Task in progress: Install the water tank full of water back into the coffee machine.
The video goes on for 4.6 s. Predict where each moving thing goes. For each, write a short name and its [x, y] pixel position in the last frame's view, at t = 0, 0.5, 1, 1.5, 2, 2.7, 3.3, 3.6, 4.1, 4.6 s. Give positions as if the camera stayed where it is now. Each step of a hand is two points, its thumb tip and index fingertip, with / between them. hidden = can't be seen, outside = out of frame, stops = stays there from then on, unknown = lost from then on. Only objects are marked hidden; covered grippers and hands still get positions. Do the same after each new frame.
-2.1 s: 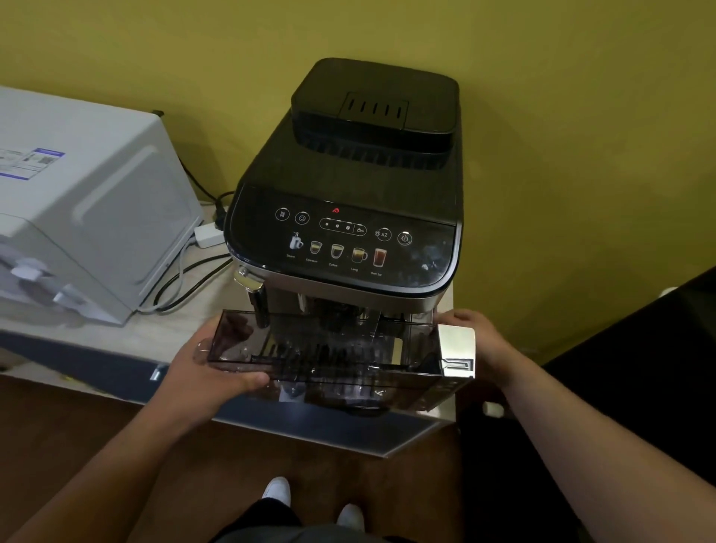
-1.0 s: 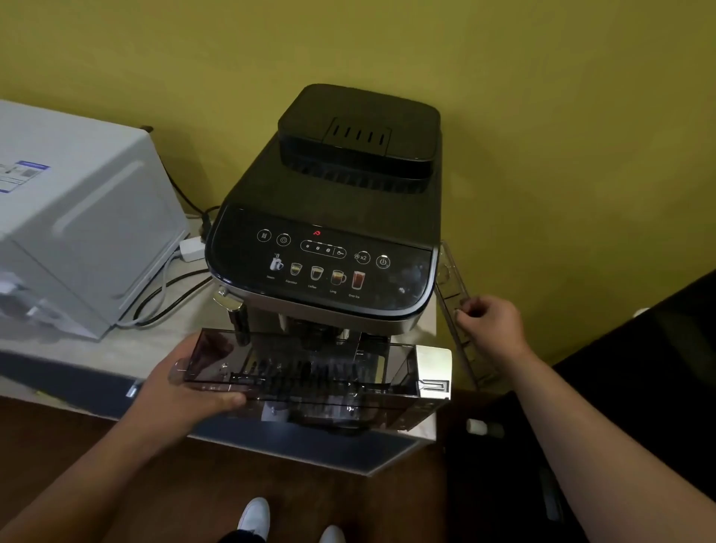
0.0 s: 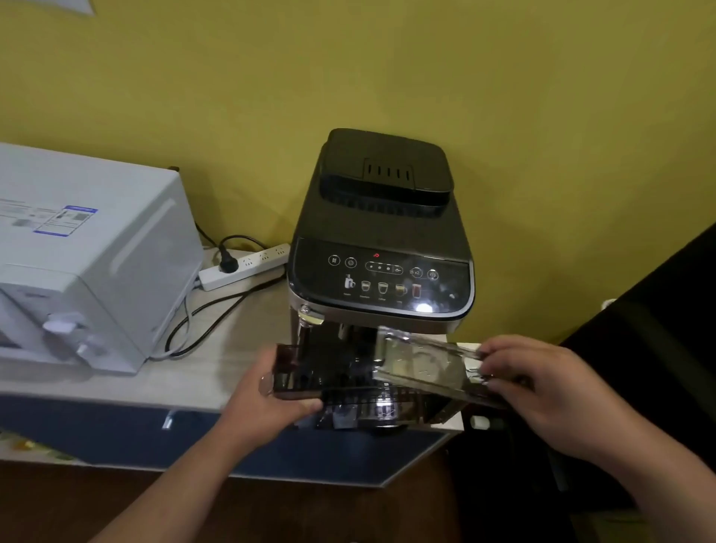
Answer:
clear water tank with silver end: [364, 392] [363, 396] [369, 395] [369, 393] [373, 389] [375, 387] [432, 453] [484, 486] [499, 488] [479, 472]
clear plastic tank lid: [461, 373] [362, 371] [363, 370] [363, 372] [370, 368] [371, 367] [431, 420] [476, 445] [496, 446] [478, 429]
left hand: [320, 403]/[307, 362] [320, 410]/[303, 359] [320, 410]/[303, 359] [318, 410]/[304, 362] [317, 412]/[306, 365] [321, 412]/[306, 358] [361, 451]/[360, 382] [400, 440]/[394, 402] [440, 383]/[436, 364] [426, 354]/[420, 353]
right hand: [489, 391]/[477, 385] [372, 370]/[362, 376] [371, 370]/[360, 369] [388, 389]/[364, 376] [469, 392]/[490, 347] [465, 419]/[449, 368] [540, 538]/[515, 451] outside/[569, 505] outside outside

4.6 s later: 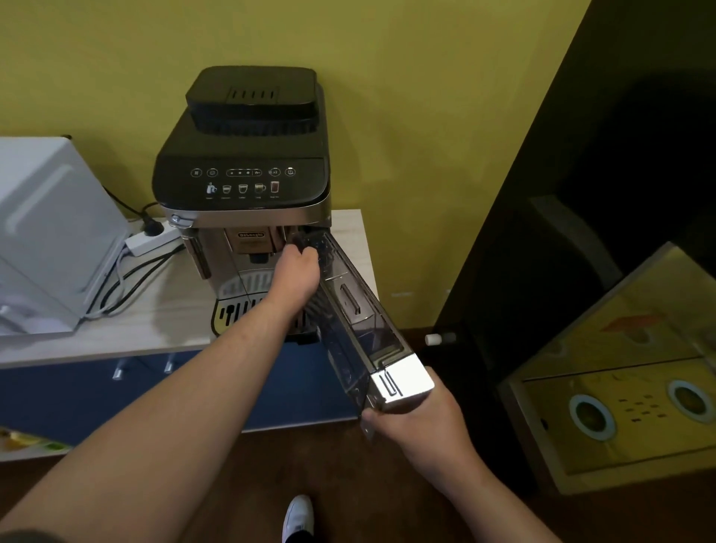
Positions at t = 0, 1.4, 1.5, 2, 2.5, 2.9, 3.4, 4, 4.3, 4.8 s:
clear water tank with silver end: [356, 330] [321, 318] [320, 318] [316, 314] [322, 315] [315, 312] [322, 313] [322, 314] [324, 320] [325, 324]
clear plastic tank lid: [351, 297] [320, 288] [320, 288] [317, 284] [320, 290] [316, 284] [325, 282] [326, 282] [326, 288] [326, 292]
left hand: [308, 249]/[310, 254] [311, 251]/[314, 248] [311, 252]/[316, 248] [308, 247]/[312, 247] [307, 276]/[324, 270] [303, 276]/[322, 269] [303, 349]/[324, 365] [300, 352]/[326, 364] [306, 359]/[330, 371] [304, 365]/[331, 380]
right hand: [359, 422]/[387, 376] [285, 407]/[323, 349] [289, 406]/[322, 350] [283, 406]/[313, 351] [298, 415]/[322, 355] [284, 412]/[311, 348] [290, 411]/[307, 359] [288, 412]/[306, 357] [286, 420]/[304, 364] [289, 434]/[303, 371]

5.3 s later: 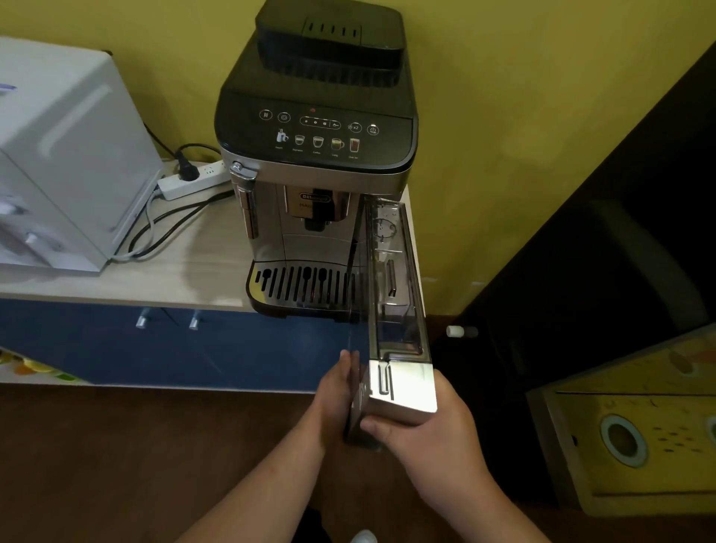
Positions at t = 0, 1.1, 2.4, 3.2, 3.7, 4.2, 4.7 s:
clear water tank with silver end: [387, 313] [376, 273] stops
clear plastic tank lid: [394, 279] [381, 235] stops
left hand: [351, 352]/[377, 369] [351, 311]/[374, 319] [356, 308]/[374, 322] [350, 301]/[379, 318] [349, 296]/[380, 316] [356, 308]/[377, 321] [351, 303]/[377, 317]
right hand: [354, 433]/[383, 374] [347, 349]/[375, 294] [350, 351]/[380, 295] [352, 350]/[379, 295] [349, 350]/[376, 295] [355, 352]/[381, 295] [346, 350]/[377, 293]

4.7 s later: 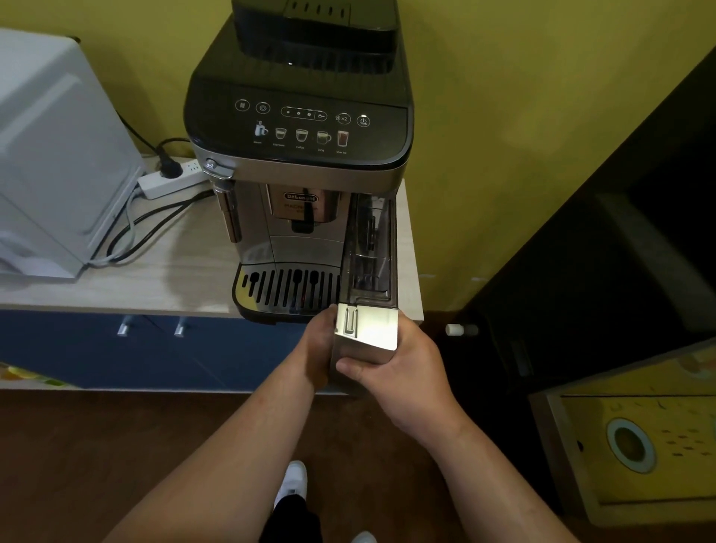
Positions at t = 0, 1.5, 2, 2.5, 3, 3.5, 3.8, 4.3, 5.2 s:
clear water tank with silver end: [368, 277] [360, 303] [376, 306] [373, 300] [373, 279] [372, 244] [372, 235] [371, 223] [368, 218]
clear plastic tank lid: [373, 240] [364, 291] [378, 292] [374, 287] [375, 263] [377, 215] [377, 207] hidden hidden
left hand: [344, 309]/[372, 325] [340, 268]/[412, 274] [356, 281]/[404, 288] [353, 264]/[399, 279] [358, 242]/[411, 244] [254, 170]/[169, 85] [259, 173]/[230, 124] stops
right hand: [336, 366]/[371, 301] [322, 356]/[371, 310] [330, 352]/[381, 332] [331, 340]/[388, 313] [333, 303]/[385, 280] [339, 276]/[390, 255] [338, 254]/[394, 241] [335, 236]/[377, 224] [342, 220]/[374, 207]

